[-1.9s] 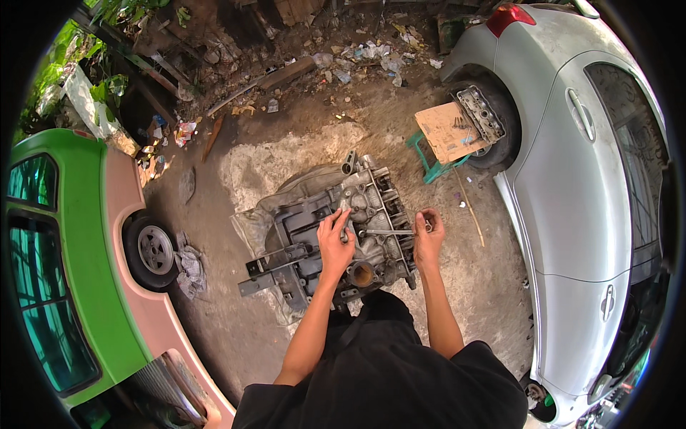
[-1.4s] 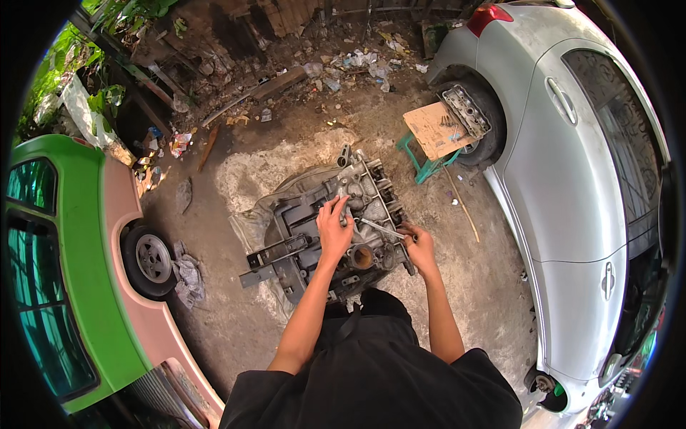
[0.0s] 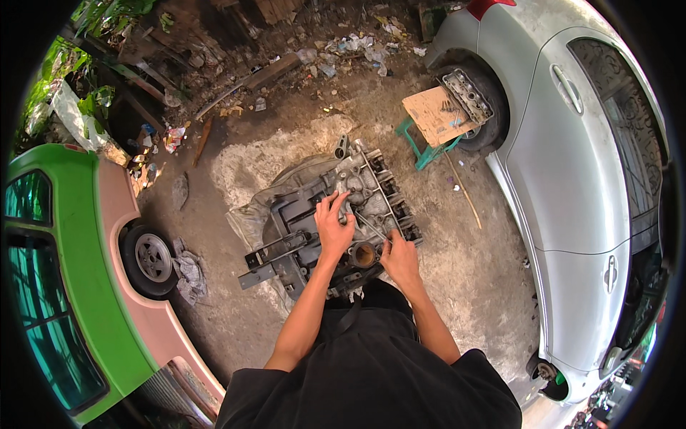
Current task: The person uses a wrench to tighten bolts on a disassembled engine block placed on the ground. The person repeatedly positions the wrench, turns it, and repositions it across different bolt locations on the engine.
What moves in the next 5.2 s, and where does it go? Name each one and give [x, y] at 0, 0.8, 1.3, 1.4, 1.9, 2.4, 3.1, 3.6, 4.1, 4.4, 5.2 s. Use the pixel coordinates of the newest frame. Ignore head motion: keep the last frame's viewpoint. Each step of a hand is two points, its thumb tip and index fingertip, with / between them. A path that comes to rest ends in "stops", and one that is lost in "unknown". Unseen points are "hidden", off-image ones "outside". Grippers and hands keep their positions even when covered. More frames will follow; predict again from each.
silver offset ring wrench: [372, 227] [379, 198] [391, 192] [407, 193] [404, 247] [410, 250] [390, 242] [402, 245] [369, 213] stops
left hand: [346, 215]/[347, 194] [347, 217]/[348, 195] [347, 215]/[347, 193] [347, 214]/[347, 193] [345, 210]/[345, 191] [346, 213]/[342, 188] [344, 230]/[334, 202] stops
right hand: [385, 241]/[389, 237] [397, 187]/[406, 185] [415, 176]/[406, 185] [433, 187]/[423, 192] [419, 271]/[412, 261] [411, 277]/[407, 270] [395, 267]/[396, 249] [403, 274]/[406, 257] [372, 233]/[375, 217] [372, 226]/[373, 209] [374, 226]/[376, 211]

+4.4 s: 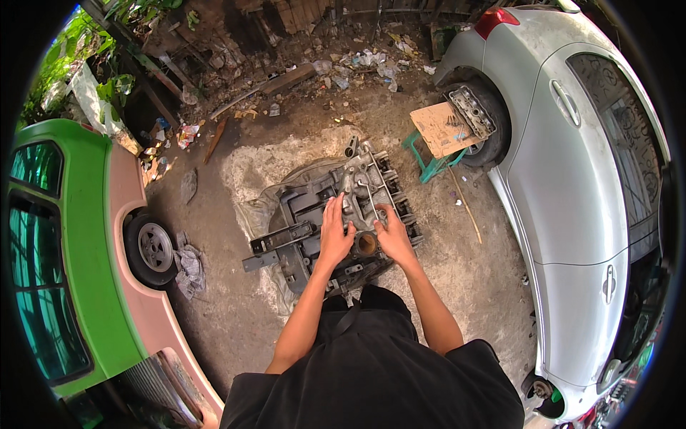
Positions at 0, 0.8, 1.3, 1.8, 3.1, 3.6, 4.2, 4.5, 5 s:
right hand: [376, 220]/[378, 205] [378, 219]/[380, 207] [381, 218]/[382, 204] [382, 217]/[383, 204] [385, 231]/[393, 227] [398, 209]/[405, 206] [391, 223]/[396, 218] [390, 219]/[395, 221] [384, 221]/[392, 225]

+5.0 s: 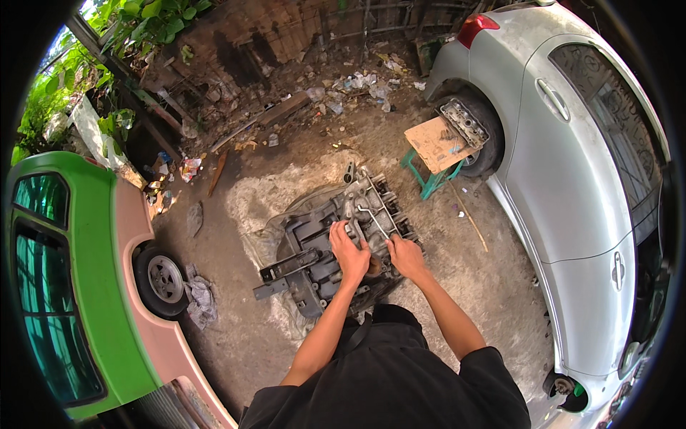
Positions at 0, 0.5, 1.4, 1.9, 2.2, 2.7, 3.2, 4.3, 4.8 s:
silver offset ring wrench: [382, 228] [384, 231] [379, 229] [377, 226] [379, 227] [383, 225] [388, 223] [393, 220] [388, 214]
right hand: [387, 241]/[395, 244] [388, 244]/[392, 240] [384, 250]/[392, 244] [386, 245]/[389, 237] [388, 248]/[389, 236] [390, 240]/[396, 239] [396, 229]/[399, 219] [405, 232]/[400, 216] [398, 231]/[392, 216]

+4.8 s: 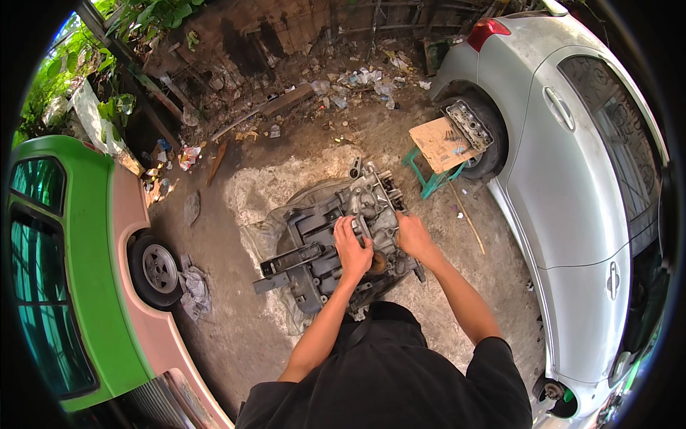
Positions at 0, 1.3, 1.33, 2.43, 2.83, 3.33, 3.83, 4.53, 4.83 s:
silver offset ring wrench: [393, 211] [379, 210] [379, 210] [382, 223] [380, 219] [379, 220] [386, 224] [390, 222] [396, 218]
right hand: [403, 229]/[398, 214] [377, 222]/[381, 231] [376, 222]/[381, 231] [382, 232]/[382, 214] [384, 231]/[383, 225] [383, 231]/[381, 219] [398, 246]/[392, 225] [398, 233]/[398, 226] [398, 232]/[398, 224]

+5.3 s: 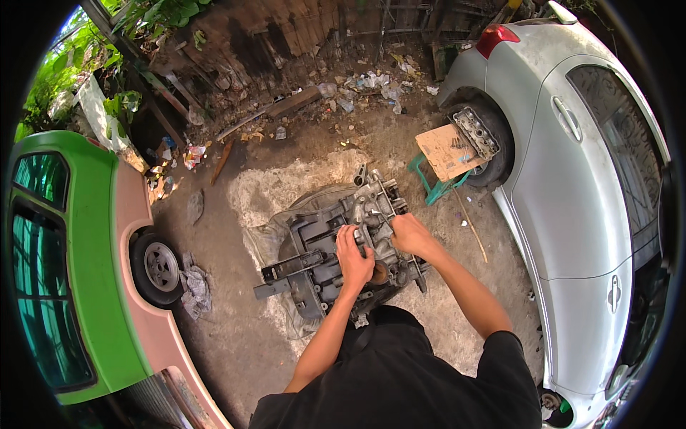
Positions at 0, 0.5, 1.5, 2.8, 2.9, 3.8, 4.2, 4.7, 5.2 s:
silver offset ring wrench: [393, 213] [385, 202] [378, 199] [398, 223] [397, 220] hidden hidden hidden hidden
right hand: [396, 236]/[401, 232] [386, 226]/[385, 223] [375, 227]/[375, 221] [403, 236]/[405, 233] [402, 237]/[404, 233] [393, 217]/[392, 215] stops

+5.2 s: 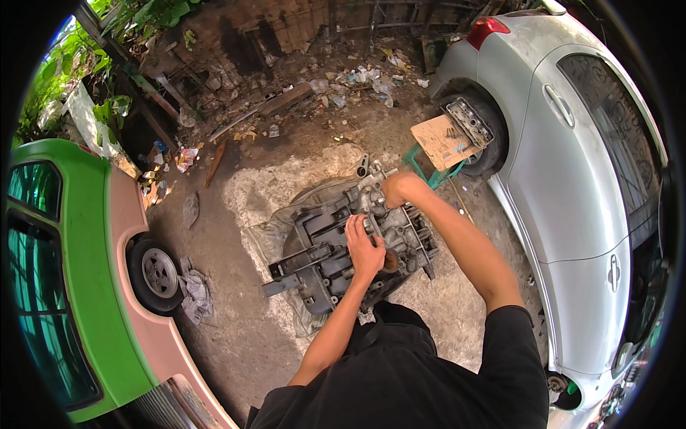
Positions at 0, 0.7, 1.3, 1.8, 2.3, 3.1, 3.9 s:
silver offset ring wrench: hidden [390, 202] [413, 216] [429, 238] [420, 286] [403, 283] [431, 262]
left hand: [374, 236]/[364, 216] [374, 236]/[365, 216] [374, 235]/[364, 216] [376, 238]/[362, 213] [370, 271]/[362, 244] [373, 301]/[369, 278] [389, 279]/[381, 264]
right hand: [399, 203]/[398, 201] [396, 222]/[396, 218] [414, 226]/[417, 223] [428, 255]/[427, 246] [421, 296]/[418, 288] [409, 299]/[408, 291] [440, 274]/[436, 267]

